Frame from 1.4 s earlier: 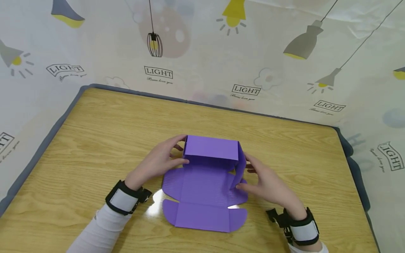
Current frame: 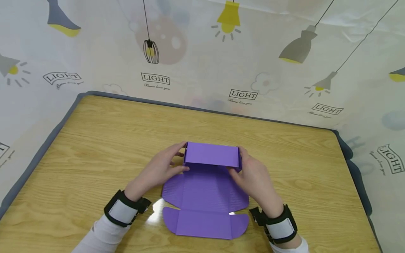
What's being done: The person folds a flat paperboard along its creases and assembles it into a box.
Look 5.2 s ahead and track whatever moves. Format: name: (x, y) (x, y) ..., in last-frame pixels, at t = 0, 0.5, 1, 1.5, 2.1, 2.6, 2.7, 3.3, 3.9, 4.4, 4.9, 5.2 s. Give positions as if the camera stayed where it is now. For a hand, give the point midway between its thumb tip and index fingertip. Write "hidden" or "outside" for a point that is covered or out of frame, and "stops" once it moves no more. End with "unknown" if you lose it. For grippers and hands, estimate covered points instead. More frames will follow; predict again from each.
purple paperboard box: (208, 186) (208, 186) (209, 187) (210, 189) (212, 189) (209, 188) (209, 189) (206, 191) (204, 178) (199, 166) (199, 164) (202, 164)
left hand: (190, 153) (191, 153) (192, 155) (193, 156) (193, 156) (192, 155) (192, 155) (194, 159) (187, 150) (178, 141) stops
right hand: (233, 156) (235, 155) (237, 155) (238, 157) (236, 157) (232, 162) (232, 162) (230, 162) (234, 162) (234, 166) (236, 168) (242, 160)

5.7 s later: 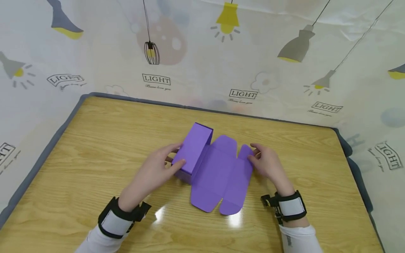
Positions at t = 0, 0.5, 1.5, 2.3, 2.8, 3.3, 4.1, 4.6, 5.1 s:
purple paperboard box: (211, 167) (214, 167) (213, 166) (215, 168) (215, 168) (213, 163) (208, 146) stops
left hand: (185, 150) (194, 133) (188, 145) (185, 152) (185, 143) (183, 142) (173, 131) stops
right hand: (249, 150) (250, 182) (247, 162) (243, 141) (252, 168) (247, 160) (249, 140) stops

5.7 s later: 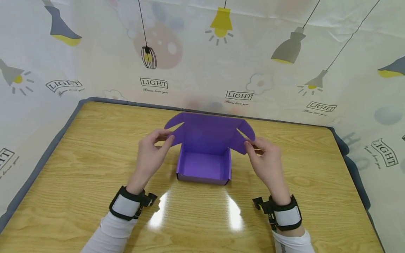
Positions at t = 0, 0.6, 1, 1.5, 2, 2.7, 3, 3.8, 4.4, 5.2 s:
purple paperboard box: (206, 147) (205, 148) (205, 150) (205, 152) (205, 153) stops
left hand: (176, 136) (180, 135) (182, 136) (184, 136) (185, 138) (186, 138) (182, 135) (183, 133) (183, 134) (184, 140)
right hand: (244, 144) (237, 144) (234, 145) (233, 143) (232, 144) (231, 145) (232, 143) (234, 139) (234, 139) (233, 146)

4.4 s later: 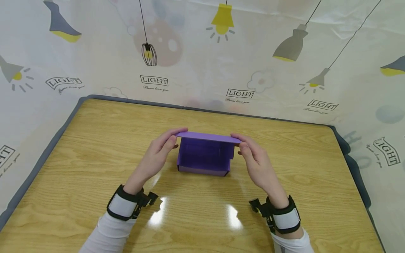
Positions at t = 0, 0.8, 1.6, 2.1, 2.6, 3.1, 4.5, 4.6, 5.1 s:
purple paperboard box: (206, 153) (205, 154) (206, 155) (206, 155) (206, 159) (206, 161) (206, 156) stops
left hand: (184, 132) (185, 138) (188, 144) (191, 152) (195, 157) (198, 163) stops
right hand: (234, 138) (233, 144) (232, 153) (229, 160) (223, 163) (220, 167) (216, 158) stops

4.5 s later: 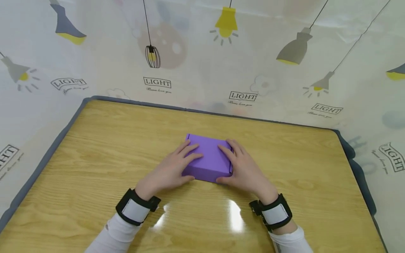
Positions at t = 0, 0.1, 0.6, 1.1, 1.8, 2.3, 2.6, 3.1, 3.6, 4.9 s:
purple paperboard box: (208, 158) (208, 158) (210, 157) (213, 158) (216, 160) (217, 163) (216, 165) (214, 164) (209, 159) (207, 160)
right hand: (217, 161) (217, 160) (218, 162) (221, 163) (224, 161) (226, 160) (226, 159) (226, 156) (226, 161) (239, 152)

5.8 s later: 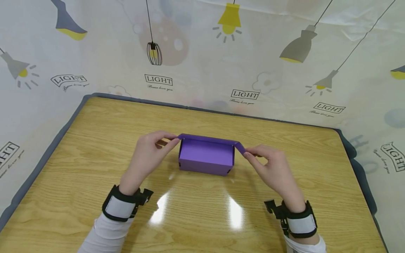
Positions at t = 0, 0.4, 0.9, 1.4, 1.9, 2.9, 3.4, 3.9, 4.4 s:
left hand: (181, 139) (183, 140) (185, 140) (185, 140) (186, 142) (187, 143) (187, 143) (187, 145) (191, 143)
right hand: (243, 153) (238, 155) (237, 155) (236, 156) (236, 156) (236, 157) (236, 158) (236, 158) (234, 152)

